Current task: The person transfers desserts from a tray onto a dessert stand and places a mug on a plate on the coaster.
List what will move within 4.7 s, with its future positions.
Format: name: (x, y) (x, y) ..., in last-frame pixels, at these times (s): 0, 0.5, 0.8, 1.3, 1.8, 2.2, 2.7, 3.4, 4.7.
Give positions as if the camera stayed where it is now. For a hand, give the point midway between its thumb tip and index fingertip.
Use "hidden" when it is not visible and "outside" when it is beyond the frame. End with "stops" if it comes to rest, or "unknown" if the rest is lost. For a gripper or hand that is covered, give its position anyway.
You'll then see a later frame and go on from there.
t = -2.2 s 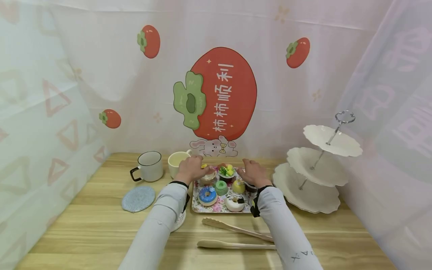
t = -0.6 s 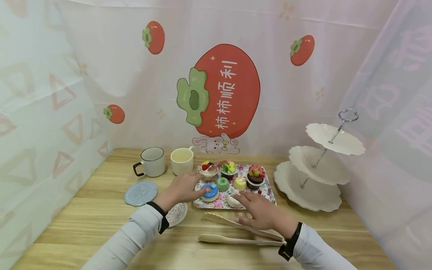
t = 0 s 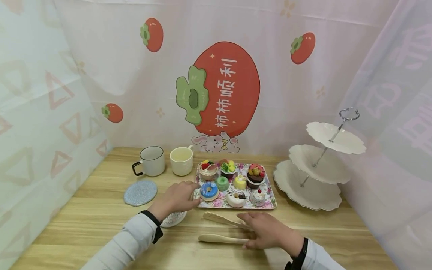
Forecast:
beige serving tongs: (242, 232) (242, 233) (241, 233) (241, 232) (241, 224) (244, 209) (257, 194) (276, 183) (273, 181)
right hand: (237, 231) (244, 238) (243, 238) (243, 236) (246, 227) (253, 215) (269, 203) (285, 193) (282, 192)

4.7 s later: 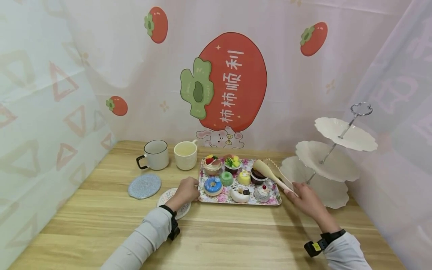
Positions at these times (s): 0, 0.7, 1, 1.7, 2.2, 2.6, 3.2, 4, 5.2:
beige serving tongs: (279, 177) (277, 176) (277, 175) (277, 175) (279, 174) (285, 173) (298, 172) (306, 172) (309, 174)
chocolate cupcake with red fruit: (259, 174) (259, 174) (259, 173) (259, 174) (262, 172) (266, 169) (280, 164) (290, 165) (293, 166)
right hand: (288, 188) (286, 186) (285, 187) (286, 188) (288, 187) (294, 186) (306, 185) (314, 185) (315, 189)

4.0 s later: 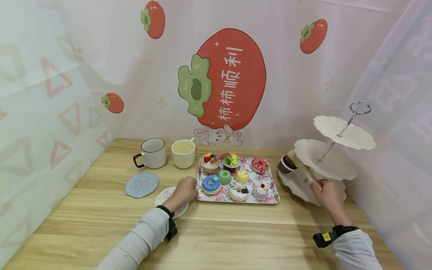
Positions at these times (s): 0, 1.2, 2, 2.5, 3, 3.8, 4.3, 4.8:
beige serving tongs: (304, 170) (307, 172) (308, 172) (309, 172) (309, 176) (305, 180) (305, 181) (303, 185)
right hand: (312, 183) (314, 188) (315, 184) (315, 188) (318, 190) (313, 193) (312, 196) (309, 200)

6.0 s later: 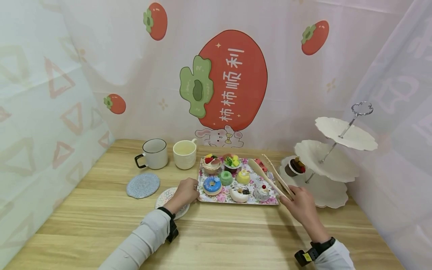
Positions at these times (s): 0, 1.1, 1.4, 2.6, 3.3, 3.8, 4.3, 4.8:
beige serving tongs: (276, 181) (252, 174) (251, 173) (249, 172) (248, 172) (253, 171) (263, 176) (271, 178)
cupcake with green and yellow topping: (232, 163) (232, 163) (232, 163) (232, 163) (231, 164) (233, 162) (240, 165) (247, 165)
right hand: (282, 192) (261, 186) (260, 185) (256, 184) (256, 185) (262, 186) (271, 191) (281, 194)

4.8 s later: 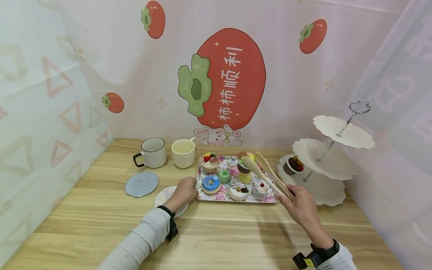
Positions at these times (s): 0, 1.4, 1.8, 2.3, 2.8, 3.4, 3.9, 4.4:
beige serving tongs: (269, 176) (308, 190) (315, 194) (323, 197) stops
cupcake with green and yellow topping: (246, 164) (281, 171) (289, 174) (299, 179) (303, 182) stops
right hand: (279, 192) (316, 210) (326, 213) (333, 217) (336, 220) stops

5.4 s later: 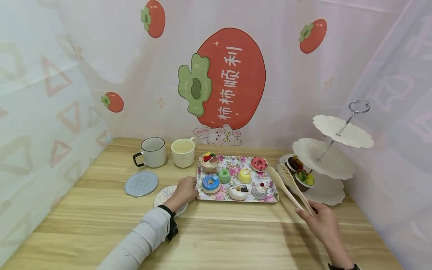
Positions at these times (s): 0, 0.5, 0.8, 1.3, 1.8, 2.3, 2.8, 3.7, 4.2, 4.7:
beige serving tongs: (292, 191) (277, 187) (268, 183) (253, 180) (240, 174) (233, 170) (229, 167) (226, 167) (227, 167) (231, 167)
right hand: (301, 207) (285, 202) (276, 198) (263, 192) (249, 187) (239, 182) (235, 181) (234, 180) (234, 181) (238, 181)

